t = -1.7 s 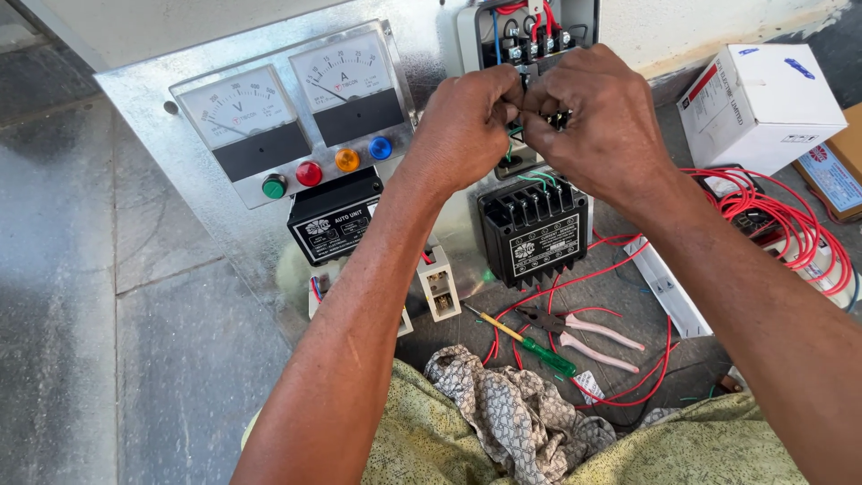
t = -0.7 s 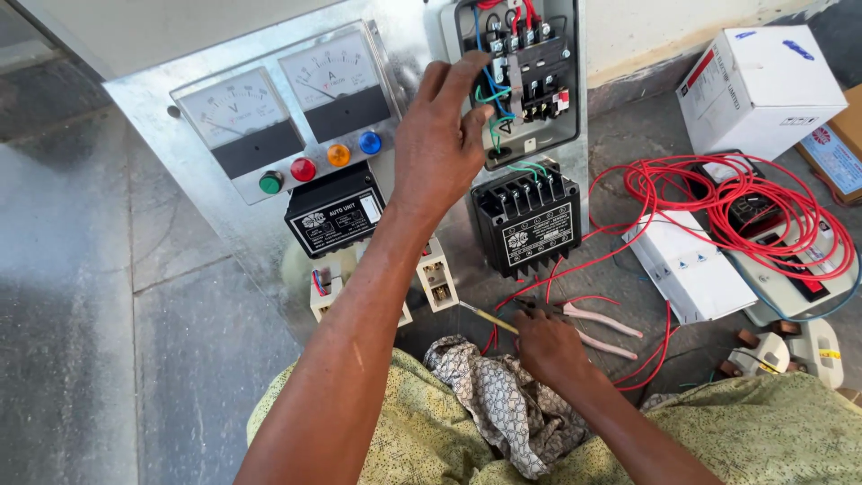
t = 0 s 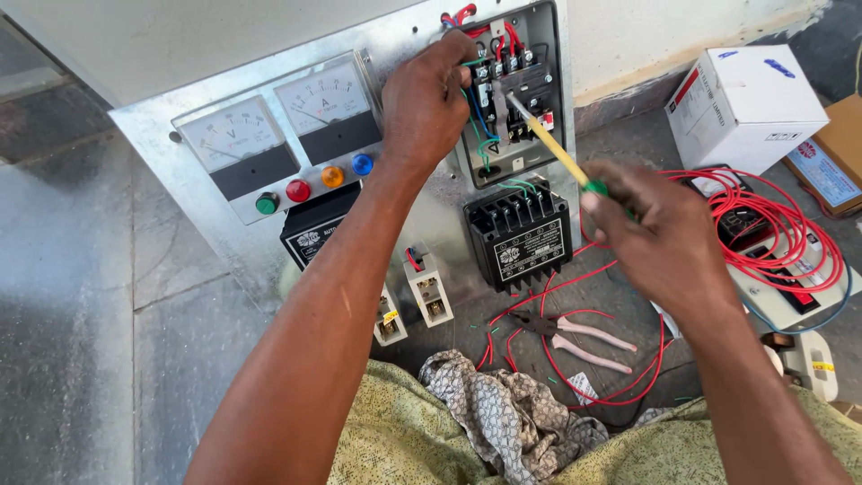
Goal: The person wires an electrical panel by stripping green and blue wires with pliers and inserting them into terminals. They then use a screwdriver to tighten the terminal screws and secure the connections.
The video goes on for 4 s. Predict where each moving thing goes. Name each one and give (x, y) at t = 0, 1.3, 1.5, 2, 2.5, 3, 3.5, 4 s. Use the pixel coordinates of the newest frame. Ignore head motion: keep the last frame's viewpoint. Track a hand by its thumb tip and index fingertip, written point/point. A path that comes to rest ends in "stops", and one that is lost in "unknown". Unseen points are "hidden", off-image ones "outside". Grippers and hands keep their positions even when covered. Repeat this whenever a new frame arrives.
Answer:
green-handled screwdriver: (585, 181) (545, 86) (538, 93) (527, 84) (502, 79) (503, 52) (525, 51) (522, 69)
short green wire: (474, 84) (476, 63) (475, 58) (472, 57) (475, 58) (471, 66) (476, 53) (479, 66)
left hand: (458, 72)/(470, 56) (453, 53)/(471, 52) (456, 54)/(474, 45) (457, 62)/(474, 46) (464, 63)/(476, 45) (456, 71)/(472, 52) (457, 62)/(477, 39) (459, 75)/(477, 46)
right hand: (589, 205)/(587, 171) (576, 82)/(589, 62) (572, 94)/(583, 66) (689, 7)/(623, 87) (657, 41)/(604, 110) outside/(607, 101) (553, 85)/(582, 64) (550, 102)/(590, 53)

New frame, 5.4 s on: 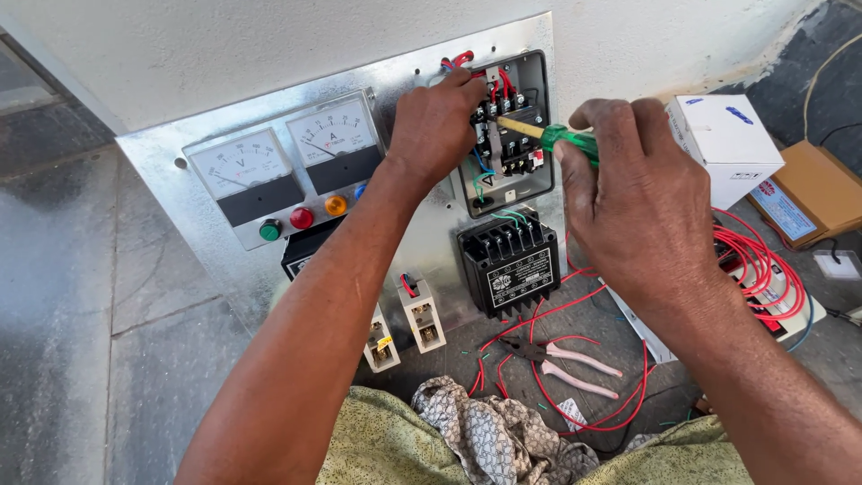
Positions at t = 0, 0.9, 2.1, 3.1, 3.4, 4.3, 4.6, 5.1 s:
green-handled screwdriver: (547, 135) (552, 138) (552, 142) (547, 144) (548, 146) (539, 133) (533, 130) (529, 143)
left hand: (455, 120)/(476, 94) (457, 125)/(481, 93) (459, 120)/(475, 94) (461, 124)/(475, 103) (460, 125)/(476, 101) (454, 119)/(475, 105) (484, 133)/(473, 99) (502, 132)/(471, 98)
right hand: (566, 152)/(589, 117) (567, 157)/(588, 122) (570, 174)/(589, 132) (555, 170)/(586, 147) (554, 163)/(584, 163) (574, 168)/(585, 149) (546, 141)/(590, 155) (538, 166)/(555, 140)

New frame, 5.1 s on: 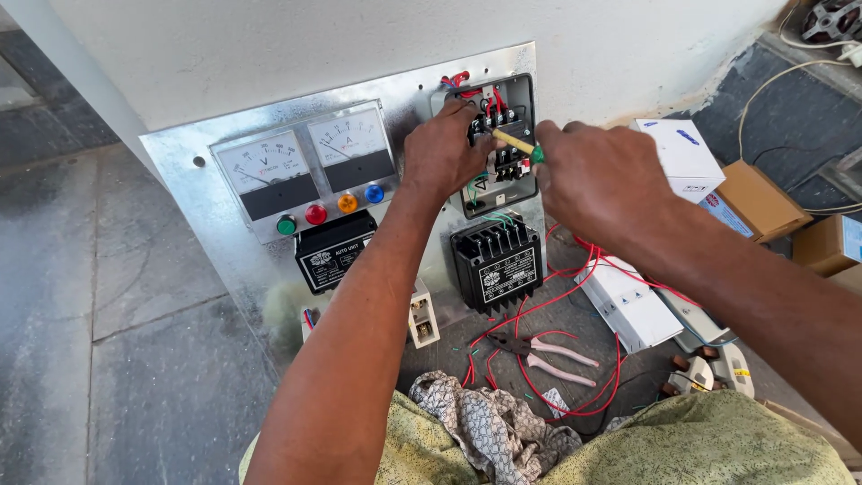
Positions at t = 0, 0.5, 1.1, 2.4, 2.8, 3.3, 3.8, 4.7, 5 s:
green-handled screwdriver: (535, 152) (534, 141) (540, 151) (522, 139) (557, 146) (584, 191) (571, 146) hidden hidden
left hand: (501, 145)/(473, 115) (503, 139)/(474, 111) (501, 138)/(477, 110) (506, 154)/(483, 111) (569, 151)/(556, 136) (586, 154)/(562, 162) (575, 164)/(558, 135) (565, 181)/(565, 146) (558, 178)/(559, 156)
right hand: (543, 172)/(556, 150) (564, 164)/(573, 141) (547, 167)/(582, 157) (537, 153)/(563, 161) (578, 64)/(572, 106) (557, 213)/(589, 213) (629, 98)/(594, 154) (601, 100)/(582, 154) (641, 92)/(592, 152)

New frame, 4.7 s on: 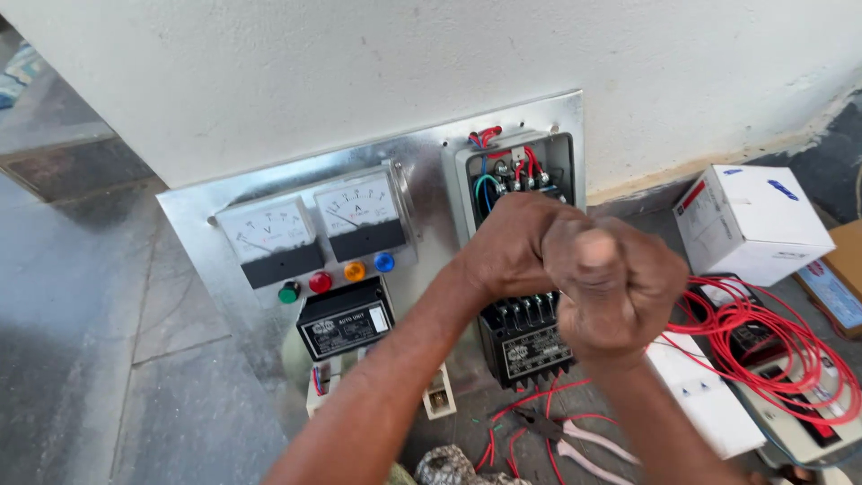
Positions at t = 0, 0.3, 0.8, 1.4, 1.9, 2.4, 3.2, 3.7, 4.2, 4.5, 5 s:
green-handled screwdriver: hidden hidden (620, 351) (616, 484) outside stops
short green wire: (481, 182) (481, 182) (481, 182) (510, 219) (491, 244) stops
blue wire: (486, 193) (486, 193) (486, 193) (495, 225) (490, 213) (488, 196) (491, 181) (500, 185) (499, 184) (497, 179) (497, 174)
left hand: (582, 278)/(584, 234) (580, 265)/(582, 238) (476, 205)/(478, 170) (475, 224)/(492, 202) (462, 182)/(475, 151) (453, 165)/(470, 155) (468, 150)/(478, 142) stops
right hand: (591, 241)/(582, 281) (660, 210)/(605, 263) (677, 273)/(656, 320) (525, 446)/(537, 449) (517, 240)/(521, 223) (495, 195)/(502, 191) (496, 195)/(501, 188) (492, 193)/(496, 186) (491, 186)/(499, 176) stops

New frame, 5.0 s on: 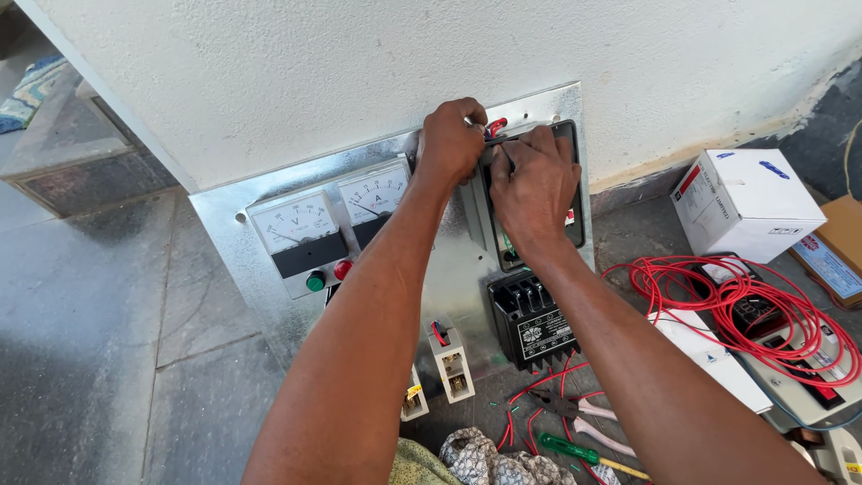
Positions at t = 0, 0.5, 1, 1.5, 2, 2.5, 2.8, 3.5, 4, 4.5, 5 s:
blue wire: (504, 152) (492, 159) (495, 160) (512, 162) (517, 159) (522, 163) (530, 170) (518, 189) (523, 227) (508, 221) (508, 221)
left hand: (480, 127)/(485, 126) (478, 126)/(487, 125) (468, 134)/(484, 129) (465, 131)/(477, 127) (472, 119)/(477, 118) (464, 131)/(474, 123) (466, 143)/(487, 119) (467, 149)/(484, 129) (510, 156)/(480, 126) (485, 167)/(473, 128) (473, 199)/(469, 141)
right hand: (499, 157)/(503, 153) (500, 169)/(498, 157) (501, 161)/(502, 152) (497, 162)/(505, 152) (501, 158)/(507, 151) (503, 161)/(508, 151) (503, 160)/(508, 156) (498, 166)/(501, 162) (513, 166)/(514, 154) (512, 188)/(504, 167) (504, 219)/(497, 181)

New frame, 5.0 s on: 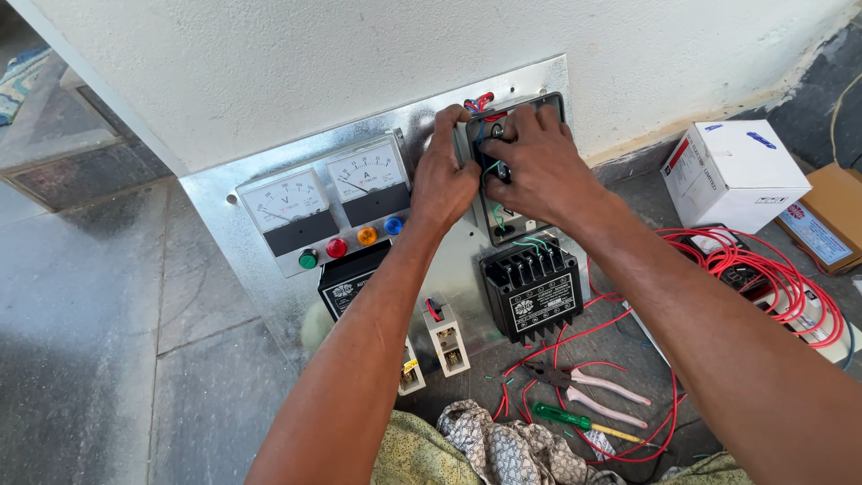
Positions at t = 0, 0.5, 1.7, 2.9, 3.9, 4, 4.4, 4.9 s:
short green wire: (490, 168) (490, 164) (498, 154) (490, 157) (478, 148) (479, 145) (483, 144) (487, 144)
blue wire: (482, 151) (476, 158) (508, 144) (486, 186) (488, 174) (489, 172) (488, 157) (486, 150)
left hand: (465, 170)/(460, 112) (464, 167)/(473, 116) (496, 177)/(481, 150) (490, 197)/(467, 144) (479, 179)/(468, 150) (480, 188)/(469, 151) (492, 217)/(475, 159) (486, 220)/(470, 161)
right hand: (496, 189)/(488, 152) (501, 192)/(499, 131) (504, 196)/(493, 132) (511, 190)/(498, 116) (507, 189)/(490, 137) (504, 192)/(491, 137) (503, 194)/(490, 135) (505, 191)/(478, 150)

